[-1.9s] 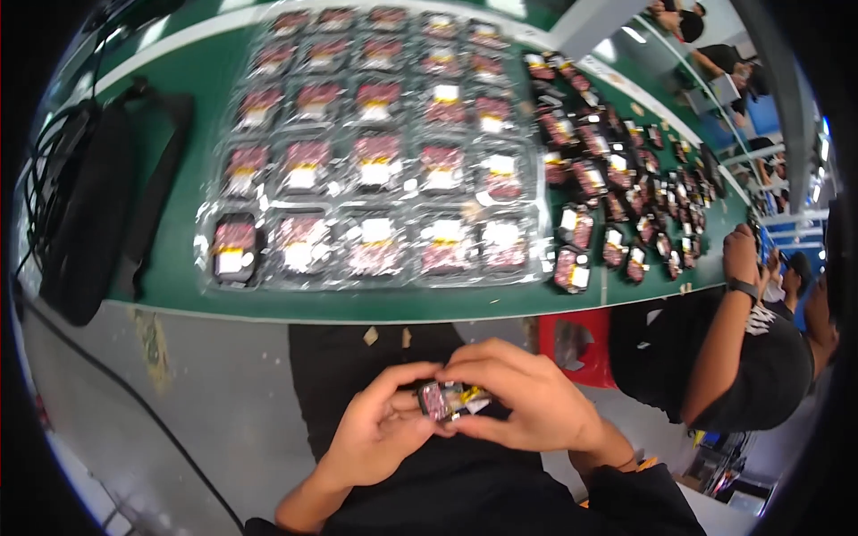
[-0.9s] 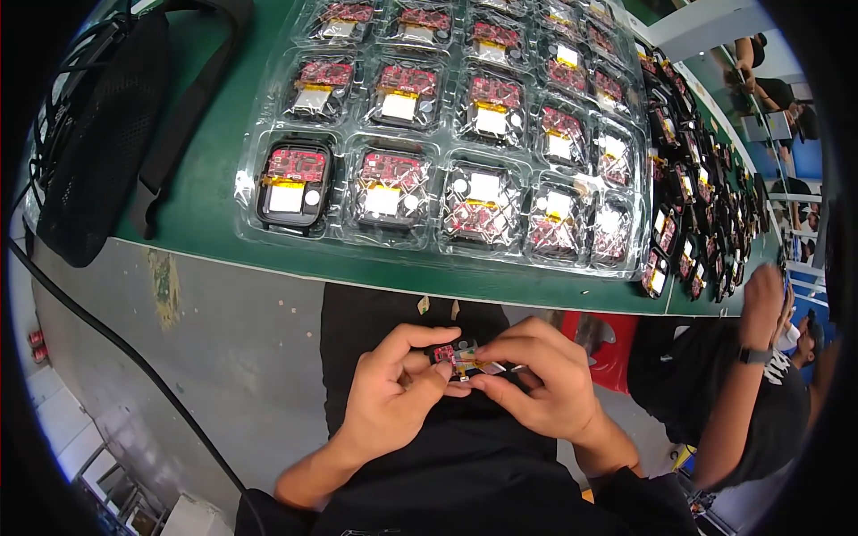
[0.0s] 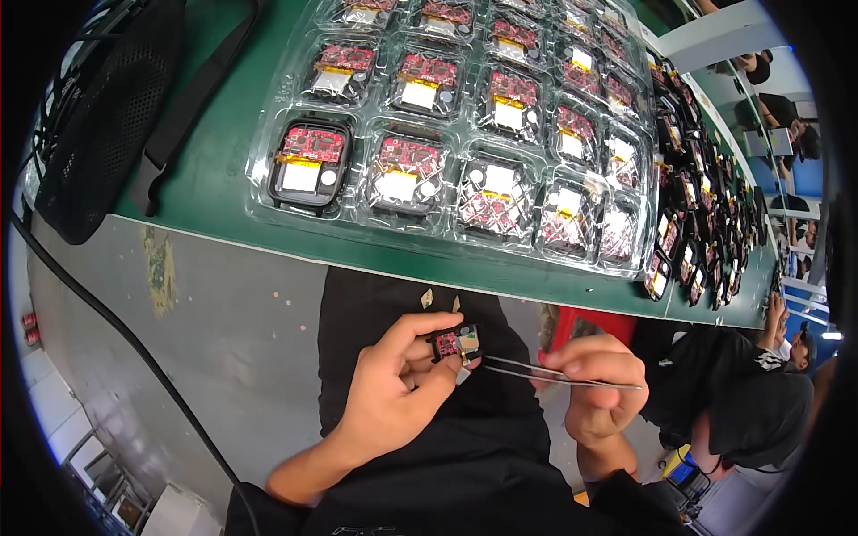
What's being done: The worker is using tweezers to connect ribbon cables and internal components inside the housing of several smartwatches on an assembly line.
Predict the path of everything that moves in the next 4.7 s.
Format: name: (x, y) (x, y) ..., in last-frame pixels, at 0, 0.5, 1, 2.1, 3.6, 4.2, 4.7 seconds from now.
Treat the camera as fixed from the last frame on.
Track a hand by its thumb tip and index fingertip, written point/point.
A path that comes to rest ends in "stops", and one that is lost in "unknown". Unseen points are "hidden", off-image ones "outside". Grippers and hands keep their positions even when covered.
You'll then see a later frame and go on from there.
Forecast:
metal tweezers: (560, 377) (537, 367) (535, 367) (536, 376) (559, 373) (505, 379) (525, 367)
open black smartwatch with red circuit board: (456, 344) (454, 351) (447, 350) (455, 356) (446, 349) (432, 342) (439, 348)
left hand: (450, 360)/(454, 322) (442, 359)/(451, 331) (437, 359)/(443, 325) (447, 363)/(453, 328) (440, 359)/(447, 329) (432, 353)/(426, 323) (443, 354)/(435, 329)
right hand: (602, 399)/(565, 367) (538, 389)/(541, 358) (551, 397)/(546, 358) (549, 408)/(541, 372) (540, 366)/(550, 362) (456, 382)/(469, 360) (478, 354)/(476, 339)

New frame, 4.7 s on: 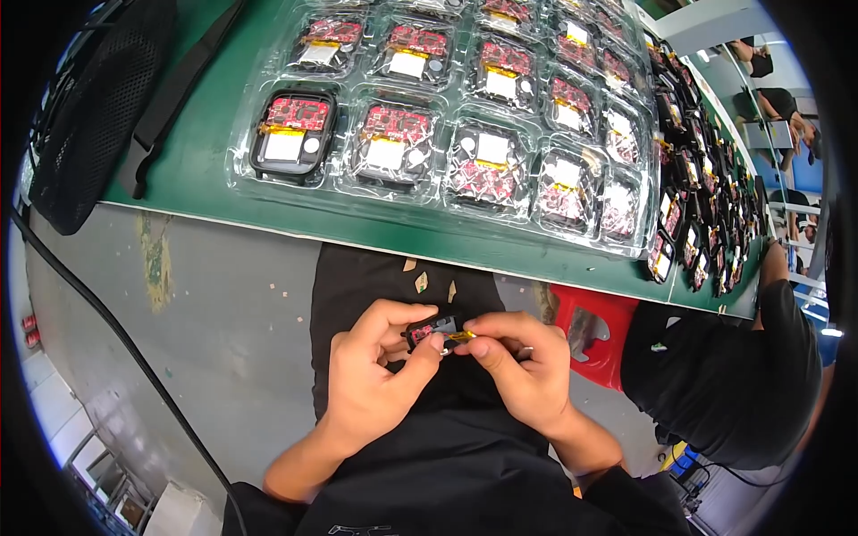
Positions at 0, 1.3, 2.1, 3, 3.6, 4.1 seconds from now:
metal tweezers: (523, 354) (507, 327) hidden hidden hidden hidden
open black smartwatch with red circuit board: (433, 334) (435, 330) (560, 382) hidden hidden hidden
left hand: (437, 340)/(428, 314) (432, 347)/(426, 317) (497, 417)/(507, 350) unknown
right hand: (473, 340)/(471, 324) (461, 325)/(467, 308) (579, 375)/(587, 353) (748, 239)/(753, 229) (756, 265)/(755, 253) (722, 255)/(737, 243)

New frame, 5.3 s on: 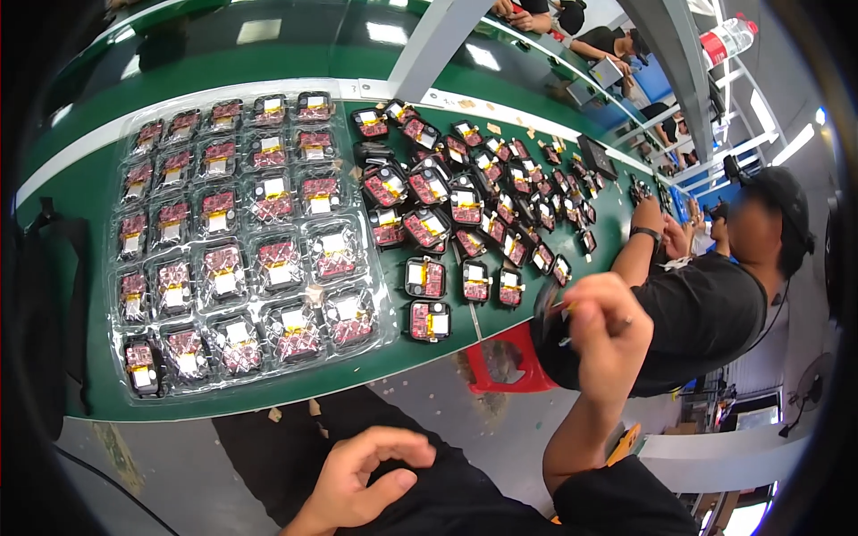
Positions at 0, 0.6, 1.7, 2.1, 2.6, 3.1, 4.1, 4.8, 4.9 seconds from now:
open black smartwatch with red circuit board: (555, 308) (322, 430) (310, 448) (310, 455) (334, 471) hidden hidden hidden hidden
left hand: (415, 481)/(414, 437) (321, 454)/(305, 405) (304, 444)/(297, 424) (310, 449)/(302, 431) (343, 473)/(294, 412) (377, 429)/(376, 403) (377, 430)/(377, 408) (372, 441)/(372, 418) (373, 440)/(374, 418)
right hand: (573, 300)/(570, 298) (349, 447)/(334, 426) (335, 471)/(312, 454) (336, 474)/(316, 457) (346, 473)/(323, 461) unknown

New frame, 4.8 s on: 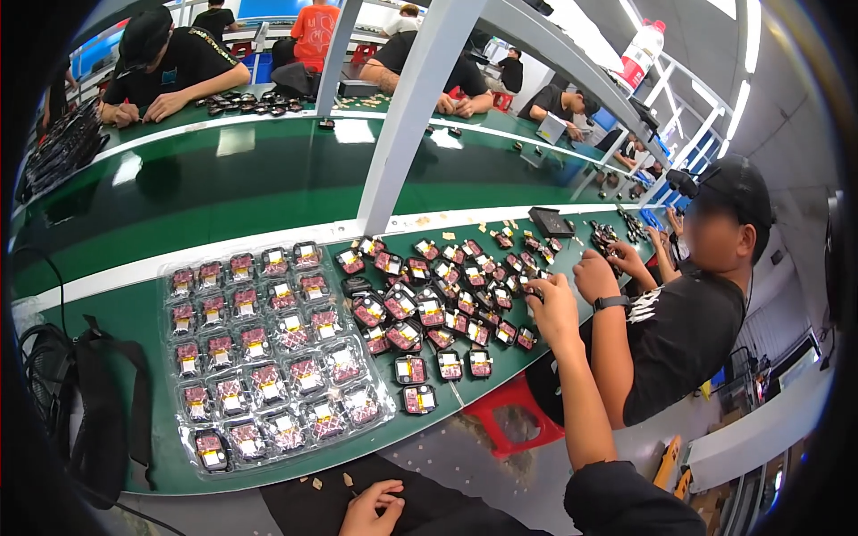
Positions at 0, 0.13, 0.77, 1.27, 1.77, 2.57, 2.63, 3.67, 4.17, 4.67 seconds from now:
open black smartwatch with red circuit board: hidden hidden hidden (527, 294) (382, 507) (337, 509) (337, 511) (284, 273) hidden hidden
left hand: (400, 501)/(398, 483) (401, 500)/(400, 482) (398, 498)/(397, 481) (400, 499)/(400, 482) (404, 523)/(360, 494) (356, 524)/(312, 490) (356, 523)/(314, 491) (412, 498)/(407, 474) (393, 490)/(386, 467) (395, 496)/(390, 475)
right hand: (532, 298)/(534, 284) (535, 292)/(537, 282) (525, 294)/(525, 274) (521, 304)/(533, 288) (391, 531)/(376, 484) (352, 507)/(343, 494) (353, 508)/(344, 495) (332, 270)/(297, 224) unknown

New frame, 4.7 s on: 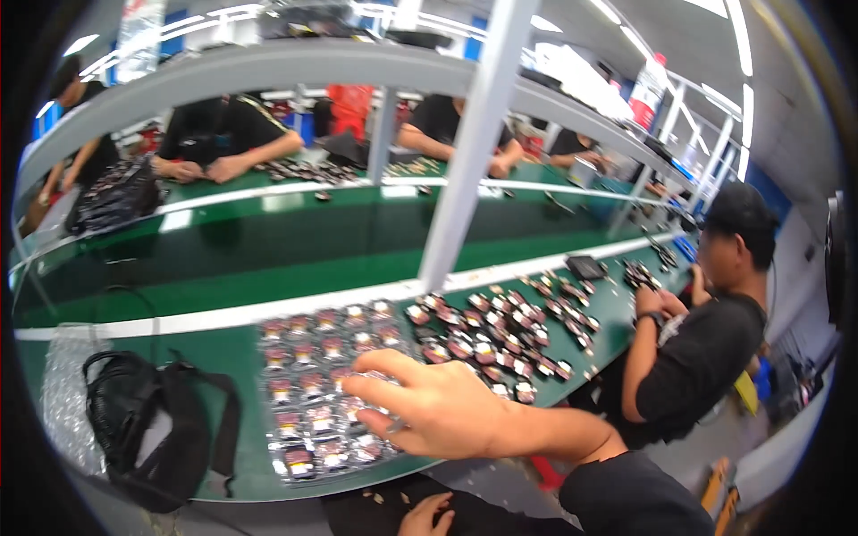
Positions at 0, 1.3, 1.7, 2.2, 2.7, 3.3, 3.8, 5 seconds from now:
open black smartwatch with red circuit board: hidden (537, 337) (439, 505) (427, 512) (428, 515) (445, 499) (241, 14) hidden
left hand: (450, 512)/(447, 494) (457, 515)/(457, 500) (429, 517)/(427, 488) (431, 520)/(419, 495) (434, 520)/(423, 498) (442, 526)/(426, 494) (451, 510)/(454, 493) (449, 520)/(453, 507)
right hand: (375, 401)/(360, 374) (551, 340)/(548, 333) (465, 498)/(447, 495) (443, 509)/(428, 501) (444, 511)/(431, 504) (456, 485)/(446, 488) (271, 8)/outside (593, 347)/(603, 327)

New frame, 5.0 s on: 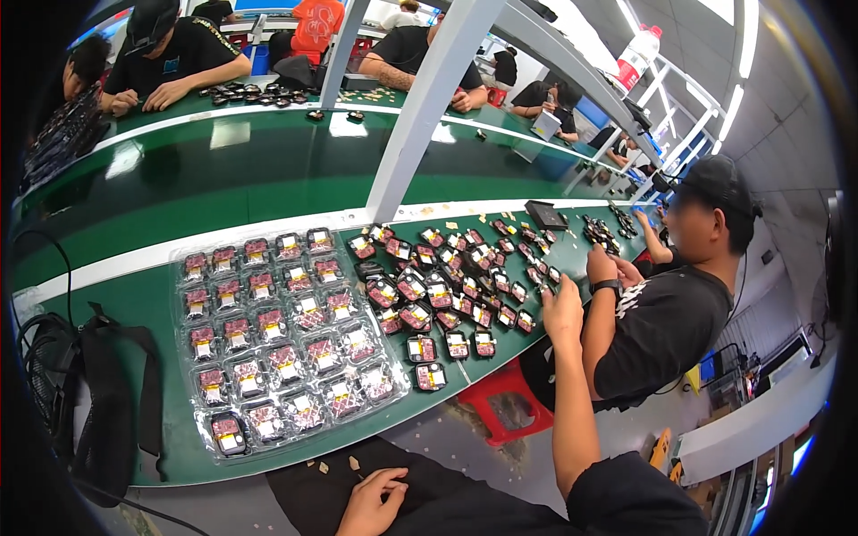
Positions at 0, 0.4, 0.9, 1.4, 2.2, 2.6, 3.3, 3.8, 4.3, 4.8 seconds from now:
open black smartwatch with red circuit board: hidden (521, 310) (403, 471) (394, 484) (373, 483) (445, 361) (471, 325) stops
open black smartwatch with red circuit board: hidden hidden hidden hidden hidden (528, 272) (534, 277) (430, 427) (380, 461) (377, 461)
left hand: (402, 487)/(405, 472) (405, 492)/(407, 477) (393, 492)/(384, 460) (384, 482)/(384, 465) (375, 494)/(356, 470) (412, 490)/(395, 458) (405, 483)/(401, 465) (420, 486)/(405, 446) (379, 476)/(383, 459) (376, 474)/(382, 469)
right hand: (552, 297)/(563, 277) (515, 329)/(532, 297) (410, 490)/(390, 450) (397, 506)/(377, 467) (387, 501)/(372, 467) (441, 381)/(455, 342) (533, 285)/(539, 281) (448, 455)/(453, 420) (411, 481)/(405, 459) (412, 483)/(401, 466)

